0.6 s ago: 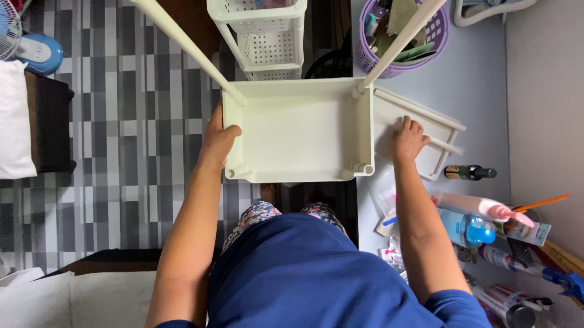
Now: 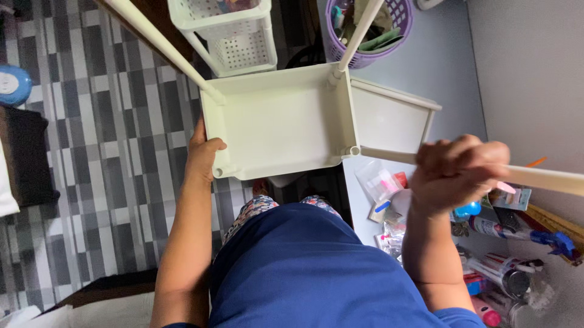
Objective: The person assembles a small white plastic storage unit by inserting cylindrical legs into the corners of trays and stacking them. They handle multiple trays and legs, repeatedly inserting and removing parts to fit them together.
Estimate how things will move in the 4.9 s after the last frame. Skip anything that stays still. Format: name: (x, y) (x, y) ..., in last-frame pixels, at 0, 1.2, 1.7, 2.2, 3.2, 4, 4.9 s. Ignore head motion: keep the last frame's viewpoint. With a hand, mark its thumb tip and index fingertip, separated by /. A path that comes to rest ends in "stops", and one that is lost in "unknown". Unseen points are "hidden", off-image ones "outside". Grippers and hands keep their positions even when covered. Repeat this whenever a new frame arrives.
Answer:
white plastic tray unit with upright legs: (279, 122) (275, 126) (283, 125) (268, 130) (250, 140) (217, 133) (72, 162)
white cylindrical plastic leg: (465, 167) (402, 139) (406, 124) (413, 124) (402, 142) (362, 103) (112, 90)
white cylindrical plastic leg: (397, 95) (395, 98) (396, 97) (419, 214) (221, 182) (121, 177) (8, 238)
shallow white plastic tray: (388, 122) (388, 122) (388, 122) (388, 122) (388, 122) (388, 122) (313, 130)
left hand: (222, 147)/(214, 110) (219, 152)/(206, 114) (224, 151)/(210, 116) (220, 137)/(213, 119) (208, 143)/(208, 120) (170, 152)/(163, 131) (61, 198)/(52, 187)
right hand: (497, 172)/(465, 163) (373, 110)/(386, 84) (397, 96)/(398, 94) (452, 240)/(439, 228) (176, 202)/(195, 195) (321, 164)/(316, 168) (257, 166)/(265, 158)

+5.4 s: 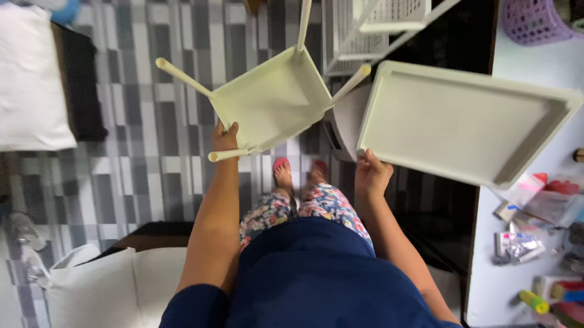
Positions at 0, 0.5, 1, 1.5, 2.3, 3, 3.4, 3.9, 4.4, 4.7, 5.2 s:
white cylindrical plastic leg: (349, 86) (332, 118) hidden hidden hidden hidden hidden hidden hidden hidden hidden
shallow white plastic tray: (464, 124) (458, 95) (268, 75) (265, 109) (267, 97) (268, 106) (264, 114) (260, 109) (263, 106) (265, 99) (264, 118)
left hand: (236, 126)/(224, 115) (202, 127)/(196, 120) (170, 106)/(168, 95) (178, 107)/(177, 99) (181, 90)/(181, 90) (184, 96)/(191, 96) (180, 100)/(185, 99) (176, 99)/(181, 97) (179, 96)/(180, 96) (200, 82)/(174, 71) (308, 31)/(301, 35)
right hand: (368, 153)/(377, 144) (352, 149)/(359, 140) (288, 167)/(280, 146) (315, 50)/(316, 28) (307, 31)/(304, 13) (309, 30)/(306, 36) (306, 35)/(297, 40) (298, 28)/(294, 38) (311, 22)/(302, 22) (350, 82)/(342, 67) (311, 68)/(306, 51)

